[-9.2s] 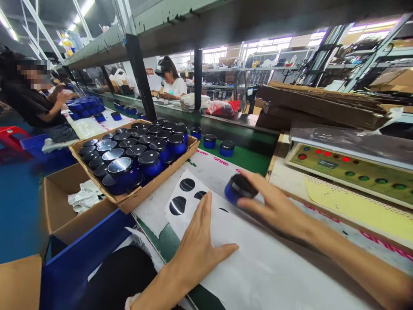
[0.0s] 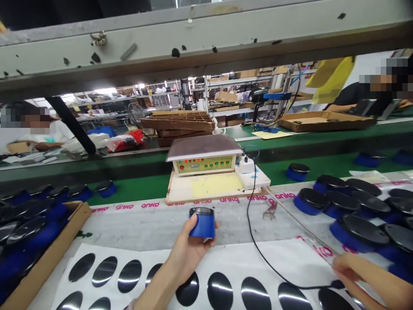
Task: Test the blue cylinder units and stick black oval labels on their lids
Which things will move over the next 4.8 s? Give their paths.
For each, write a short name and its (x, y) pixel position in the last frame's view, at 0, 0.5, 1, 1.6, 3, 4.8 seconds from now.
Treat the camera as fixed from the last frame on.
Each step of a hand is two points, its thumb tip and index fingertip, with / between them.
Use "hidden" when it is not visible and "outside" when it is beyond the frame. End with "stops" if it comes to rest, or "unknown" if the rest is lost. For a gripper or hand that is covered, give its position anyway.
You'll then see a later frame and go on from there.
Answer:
blue cylinder unit with black lid: (202, 223) (213, 236) (222, 246) (226, 255) (234, 272) (237, 265)
black test cable with plug: hidden hidden (288, 255) (251, 258) (271, 295) (291, 225)
left hand: (197, 213)/(211, 215) (200, 217)/(220, 217) (210, 229)/(227, 231) (230, 249)/(226, 231) (258, 303)/(233, 241) (251, 293)/(238, 243)

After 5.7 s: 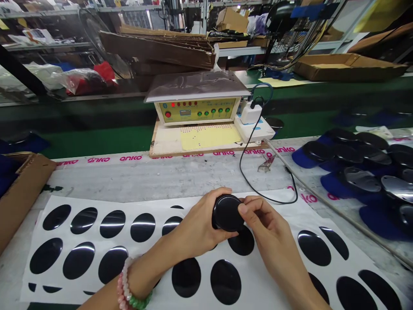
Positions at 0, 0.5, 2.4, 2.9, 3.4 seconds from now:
blue cylinder unit with black lid: (227, 214) (226, 214) hidden (92, 130) (92, 130)
blue cylinder unit with black lid: (274, 126) (274, 126) (274, 126) (265, 137) (247, 159)
black test cable with plug: (290, 175) (290, 175) (296, 164) (309, 172) (301, 177)
right hand: (242, 206)/(246, 216) (241, 203)/(245, 214) (297, 167)/(291, 167) (309, 164)/(302, 170) (299, 185)/(298, 190)

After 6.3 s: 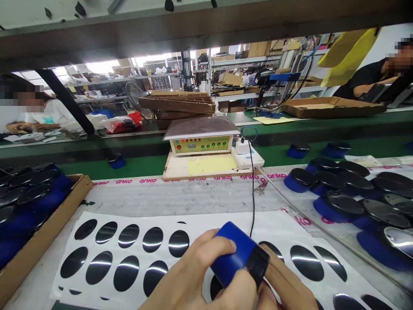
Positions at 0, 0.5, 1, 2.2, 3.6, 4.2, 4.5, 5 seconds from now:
blue cylinder unit with black lid: (239, 257) (186, 189) stops
blue cylinder unit with black lid: (300, 180) (300, 180) (306, 175) (263, 226) (280, 237) (204, 183) stops
blue cylinder unit with black lid: (339, 208) (339, 208) (339, 208) (339, 208) (339, 208) (339, 208) (345, 207) (281, 206)
black test cable with plug: hidden (303, 238) (321, 265) (301, 227) hidden (307, 249) (328, 282) (336, 225)
left hand: (226, 266)/(258, 290) (190, 195)/(189, 179) (336, 190)/(316, 167) (291, 241)/(251, 192) (285, 257)/(302, 275) (218, 188)/(218, 171) (364, 227)/(345, 185) (308, 204)/(294, 186)

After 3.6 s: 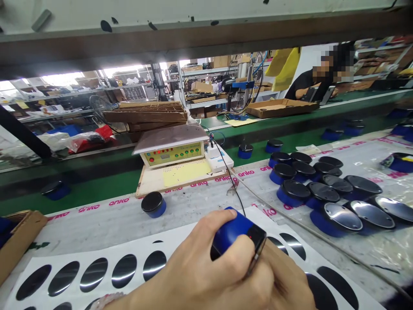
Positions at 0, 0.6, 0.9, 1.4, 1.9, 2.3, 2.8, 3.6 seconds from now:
blue cylinder unit with black lid: (239, 237) (177, 194) stops
blue cylinder unit with black lid: (294, 193) (294, 193) (299, 192) (244, 204) (232, 212) (247, 227) (244, 227) (196, 183)
black test cable with plug: hidden (265, 241) (277, 270) (277, 215) (260, 220) hidden hidden (263, 219)
left hand: (239, 257)/(255, 271) (191, 197)/(189, 180) (308, 208)/(293, 175) (253, 201)/(249, 184) (248, 233)/(230, 188) (242, 244)/(263, 260) (235, 242)/(261, 233) (256, 147)/(252, 141)
right hand: (259, 258)/(247, 255) (265, 244)/(255, 240) (283, 279)/(262, 256) (285, 221)/(280, 223) (262, 222)/(256, 223) (265, 239)/(258, 246) (260, 248)/(253, 254) (263, 221)/(258, 222)

